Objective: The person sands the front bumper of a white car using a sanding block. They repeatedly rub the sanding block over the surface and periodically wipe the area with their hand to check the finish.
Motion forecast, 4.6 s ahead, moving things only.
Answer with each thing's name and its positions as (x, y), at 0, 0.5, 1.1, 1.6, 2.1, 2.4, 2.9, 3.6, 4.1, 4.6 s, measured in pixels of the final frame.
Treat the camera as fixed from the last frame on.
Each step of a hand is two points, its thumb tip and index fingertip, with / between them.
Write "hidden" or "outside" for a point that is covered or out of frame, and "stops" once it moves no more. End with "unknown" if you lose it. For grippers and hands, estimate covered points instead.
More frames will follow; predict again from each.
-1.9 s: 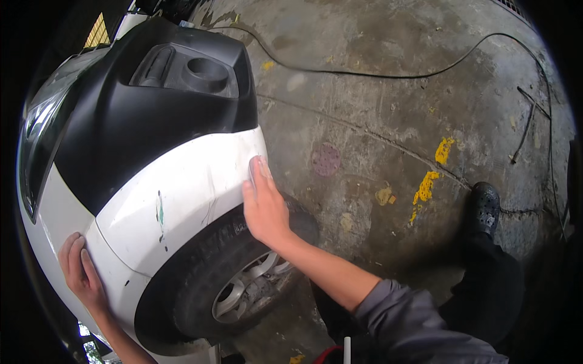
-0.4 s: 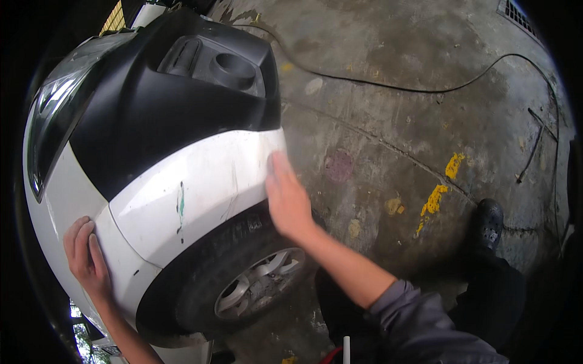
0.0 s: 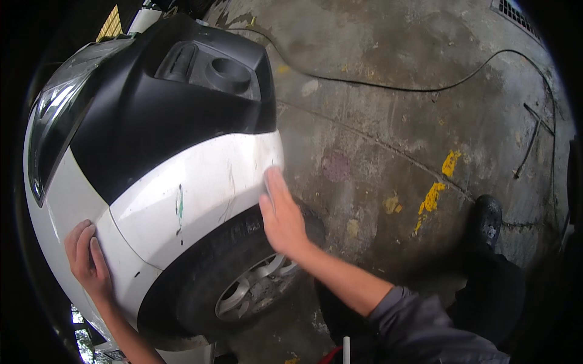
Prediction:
folded purple-grey sanding pad: (270, 185) (267, 188) (272, 165) (270, 162) (271, 160) (270, 170) (270, 171) (269, 168) (266, 170) (261, 185)
right hand: (263, 196)/(271, 169) (262, 201)/(269, 175) (267, 181)/(276, 155) (267, 178)/(275, 152) (269, 173)/(277, 148) (266, 185)/(276, 159) (265, 192)/(274, 166) (259, 184)/(273, 161) (257, 188)/(271, 165) (254, 198)/(263, 169)

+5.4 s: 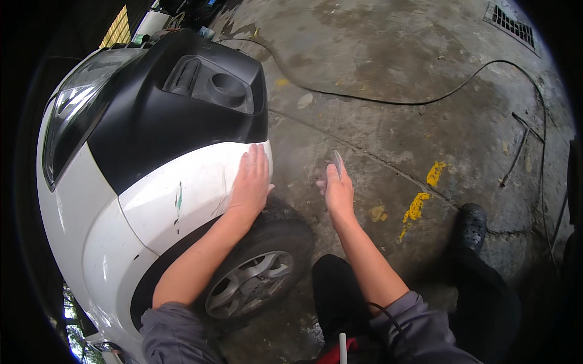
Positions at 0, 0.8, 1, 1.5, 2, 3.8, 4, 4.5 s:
folded purple-grey sanding pad: (338, 165) (326, 178) (319, 181) (296, 211) (270, 203) (250, 185) (243, 192) (243, 194)
left hand: (270, 187)/(263, 154) (247, 224)/(245, 201) (262, 217)/(263, 192) (280, 231)/(278, 220) (262, 216)/(261, 199) (185, 227)/(181, 191) stops
right hand: (331, 165)/(335, 156) (319, 178)/(317, 168) (315, 177)/(311, 169) (296, 203)/(290, 200) (267, 213)/(270, 188) (240, 195)/(260, 175) (234, 203)/(255, 181) (230, 203)/(252, 185)

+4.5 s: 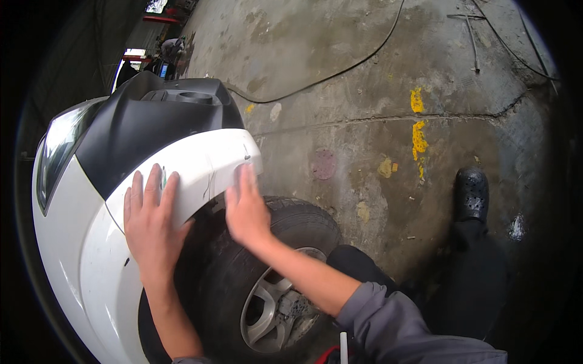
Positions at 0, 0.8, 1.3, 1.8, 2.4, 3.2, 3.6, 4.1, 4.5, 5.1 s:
folded purple-grey sanding pad: (240, 178) (242, 178) (236, 187) (238, 187) (248, 166) (249, 166) (237, 180) (240, 174) (242, 174) (236, 189)
right hand: (228, 190)/(247, 170) (232, 183)/(252, 168) (227, 187)/(249, 171) (234, 187)/(253, 172) (236, 183)/(253, 159) (237, 184)/(253, 159) (230, 194)/(245, 166) (234, 184)/(249, 161) (236, 180)/(247, 160) (232, 192)/(246, 168)

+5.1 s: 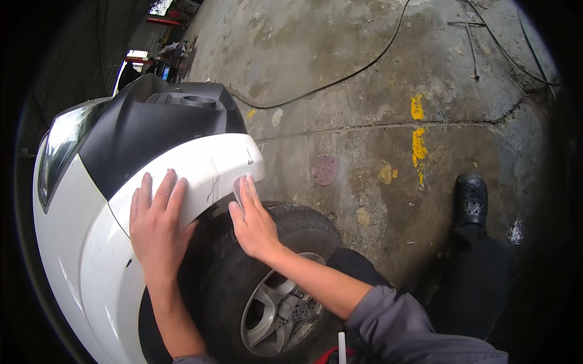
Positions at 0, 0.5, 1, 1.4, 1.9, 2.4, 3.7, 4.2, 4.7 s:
folded purple-grey sanding pad: (239, 192) (236, 191) (246, 181) (242, 190) (246, 175) (248, 168) (248, 175) (241, 186) (247, 169)
right hand: (234, 195)/(248, 172) (230, 191)/(249, 174) (237, 187)/(254, 175) (235, 189)/(252, 176) (236, 185)/(251, 169) (236, 179)/(251, 163) (240, 181)/(255, 164) (234, 197)/(249, 172) (238, 187)/(253, 162)

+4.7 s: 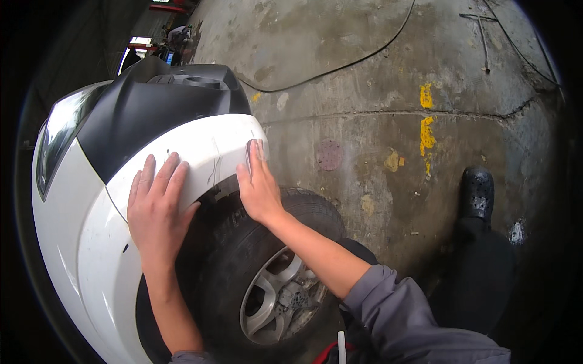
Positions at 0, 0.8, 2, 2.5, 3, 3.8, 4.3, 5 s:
folded purple-grey sanding pad: (251, 156) (252, 164) (256, 158) (321, 145) (348, 130) (307, 179) (310, 152) (298, 148)
left hand: (187, 209)/(182, 166) (187, 212)/(182, 167) (187, 212)/(181, 166) (241, 166)/(220, 133) (316, 175)/(309, 165) (315, 185)/(318, 188) (315, 154)/(323, 151) (289, 151)/(297, 149)
right hand: (240, 174)/(257, 148) (243, 172)/(258, 150) (245, 172)/(258, 155) (314, 140)/(318, 135) (346, 121)/(341, 124) (296, 177)/(301, 179) (293, 167)/(300, 157) (277, 158)/(286, 146)

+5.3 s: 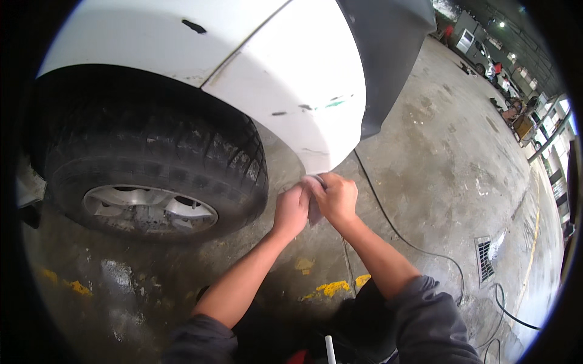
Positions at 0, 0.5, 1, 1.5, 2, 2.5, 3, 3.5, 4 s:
right hand: (304, 181)/(315, 186) (305, 179)/(317, 189) (308, 182)/(317, 184) (309, 178)/(316, 183) (309, 179)/(316, 181) (314, 174)/(322, 178) (311, 175)/(324, 183) (310, 179)/(317, 182) (311, 180)/(320, 182)

